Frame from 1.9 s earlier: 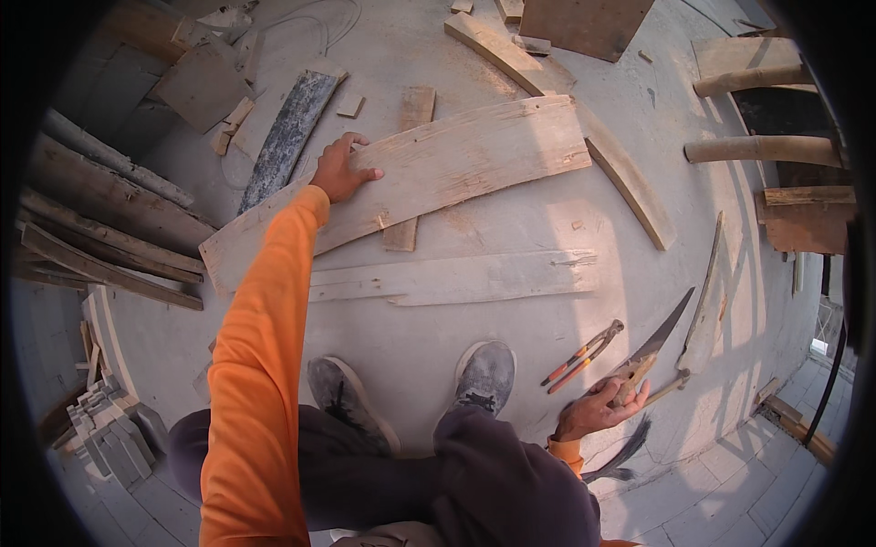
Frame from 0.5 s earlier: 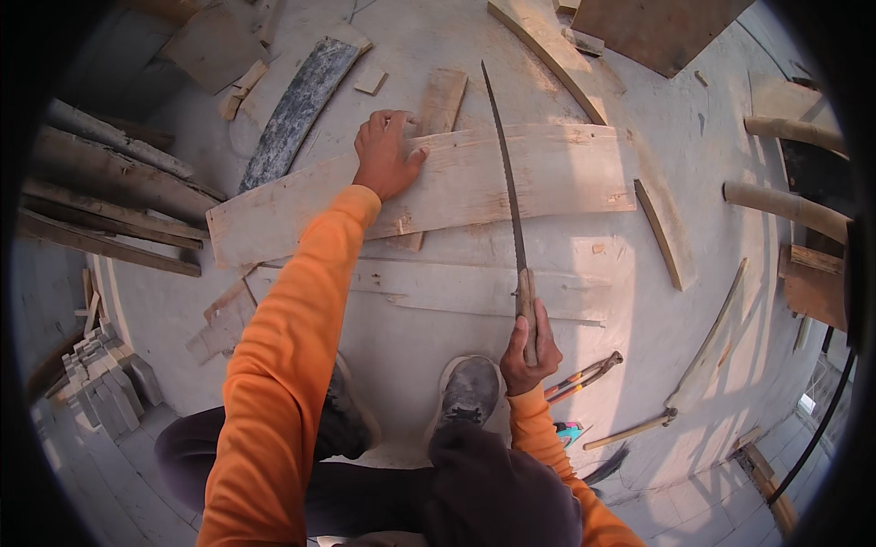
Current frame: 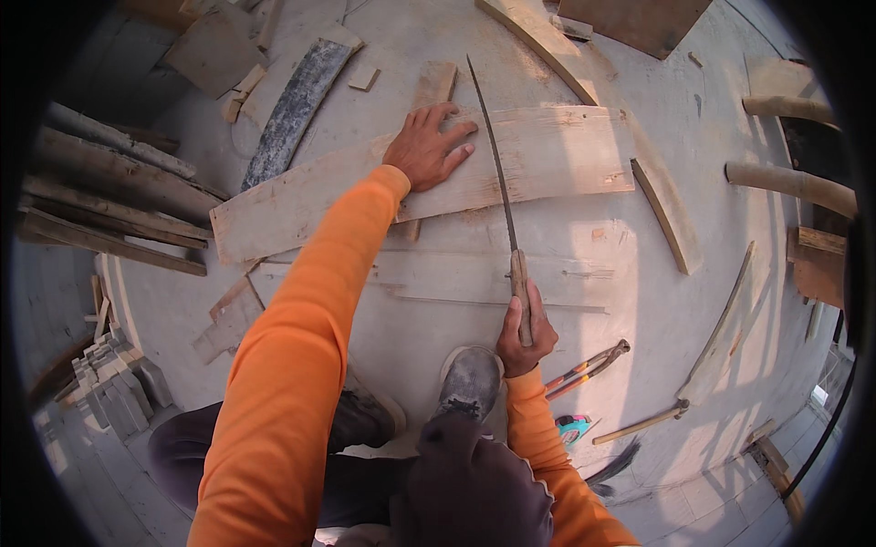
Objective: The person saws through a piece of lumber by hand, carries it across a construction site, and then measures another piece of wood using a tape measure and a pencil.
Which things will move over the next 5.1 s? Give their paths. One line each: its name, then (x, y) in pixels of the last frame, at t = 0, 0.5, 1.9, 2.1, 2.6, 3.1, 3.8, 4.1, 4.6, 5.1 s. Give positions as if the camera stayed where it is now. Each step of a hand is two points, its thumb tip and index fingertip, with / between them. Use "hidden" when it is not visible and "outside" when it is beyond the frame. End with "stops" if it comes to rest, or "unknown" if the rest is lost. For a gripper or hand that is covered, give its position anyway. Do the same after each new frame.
hand saw with wooden handle: (509, 219) (505, 227) (507, 240) (505, 210) (506, 233) (509, 225) (506, 255) (504, 234) (499, 246) (501, 167)
wide pale wooden plank: (431, 167) (429, 170) (426, 176) (428, 174) (426, 175) (428, 174) (421, 179) (424, 176) (412, 178) (429, 173)
right hand: (513, 302)/(531, 281) (512, 310)/(530, 290) (514, 319)/(529, 298) (513, 303)/(530, 281) (515, 317)/(531, 294) (514, 317)/(530, 294) (513, 331)/(527, 310) (509, 320)/(525, 298) (511, 319)/(528, 297) (515, 272)/(531, 246)

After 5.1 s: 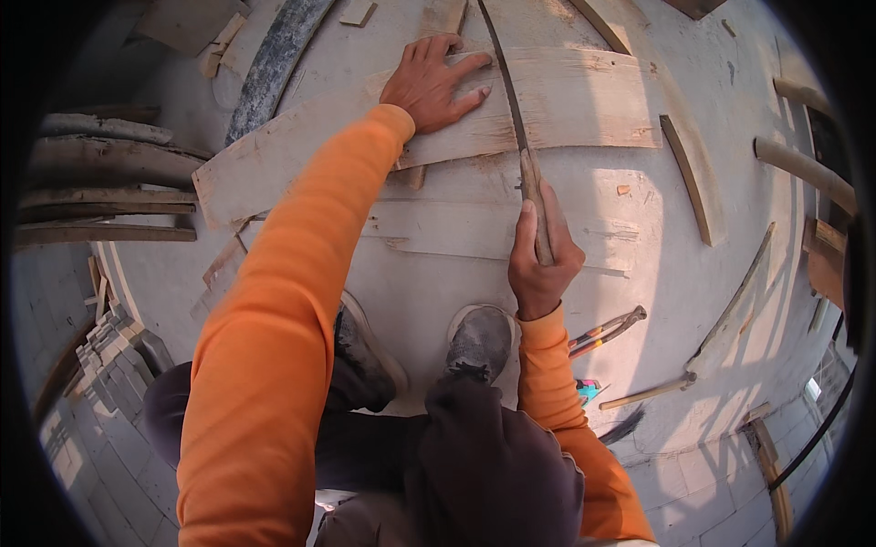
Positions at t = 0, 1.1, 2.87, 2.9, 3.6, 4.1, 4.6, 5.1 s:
hand saw with wooden handle: (515, 109) (552, 146) (468, 155) (469, 164) (467, 145) (445, 92) (440, 82) (436, 94)
wide pale wooden plank: (428, 116) (395, 84) (370, 102) (368, 103) (371, 100) (373, 98) (373, 96) (365, 108)
left hand: (484, 93)/(483, 59) (395, 108)/(347, 64) (401, 109)/(407, 32) (401, 108)/(407, 32) (400, 106)/(398, 34) stops
right hand: (529, 229)/(548, 200) (561, 283)/(580, 256) (491, 270)/(507, 243) (492, 278)/(508, 251) (498, 271)/(510, 241) (488, 222)/(499, 190) (488, 219)/(502, 183) (475, 199)/(488, 167)

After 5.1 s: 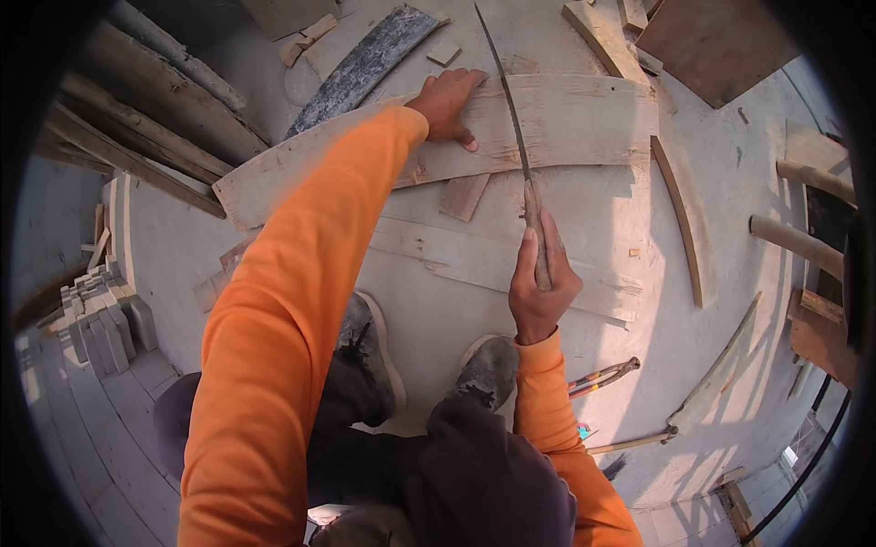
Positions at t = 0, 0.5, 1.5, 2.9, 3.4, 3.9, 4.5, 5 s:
hand saw with wooden handle: (520, 142) (520, 140) (558, 148) (550, 184) (557, 214) (555, 186) (552, 159) (550, 203)
wide pale wooden plank: (438, 137) (437, 135) (451, 138) (472, 143) stops
short wooden support board: (486, 139) (486, 145) (504, 134) stops
left hand: (471, 141)/(485, 76) (483, 198)/(446, 176) (463, 110)/(432, 98) (523, 104)/(488, 93) (527, 102)/(521, 95) (526, 101)/(521, 96) (524, 103)/(518, 100) (520, 105)/(515, 100)
right hand: (531, 235)/(548, 211) (530, 221)/(545, 197) (572, 231)/(586, 208) (551, 272)/(567, 252) (556, 303)/(572, 282) (561, 283)/(574, 263) (559, 249)/(572, 228) (559, 286)/(573, 267)

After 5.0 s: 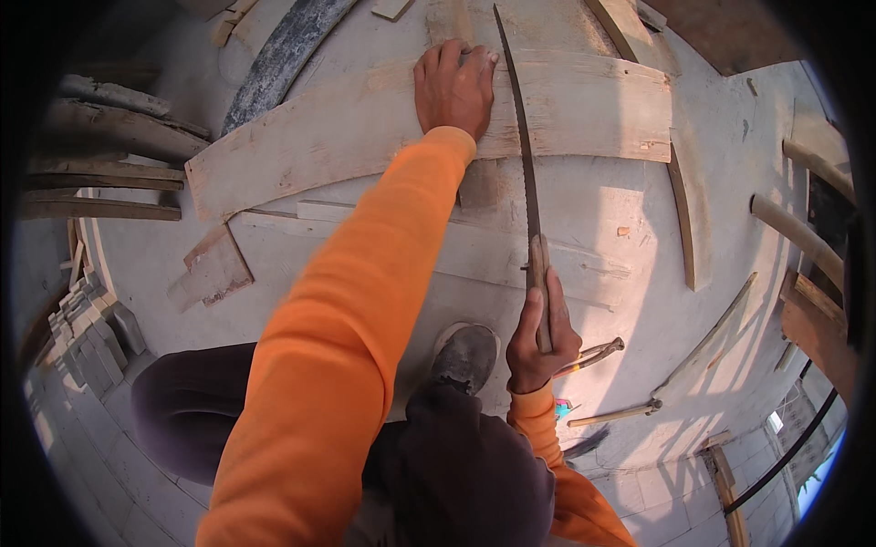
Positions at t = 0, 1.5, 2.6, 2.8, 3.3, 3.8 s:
hand saw with wooden handle: (530, 185) (531, 199) (531, 124) (535, 209) (534, 173) (532, 130)
right hand: (538, 285)/(555, 262) (535, 304)/(552, 282) (540, 236)/(557, 214) (540, 314)/(554, 290) (542, 277)/(556, 255) (542, 248)/(556, 226)

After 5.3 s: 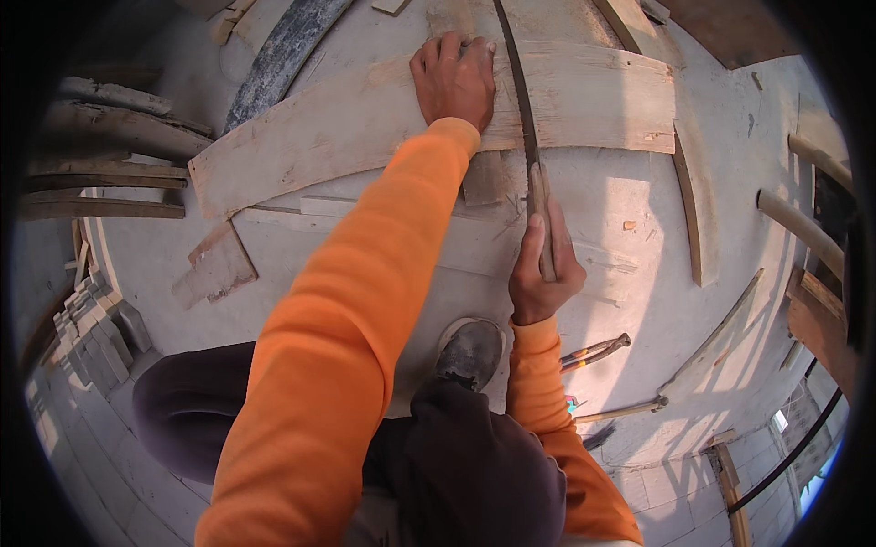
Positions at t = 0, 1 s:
hand saw with wooden handle: (528, 126) (532, 215)
right hand: (544, 229)/(558, 206) (540, 320)/(556, 298)

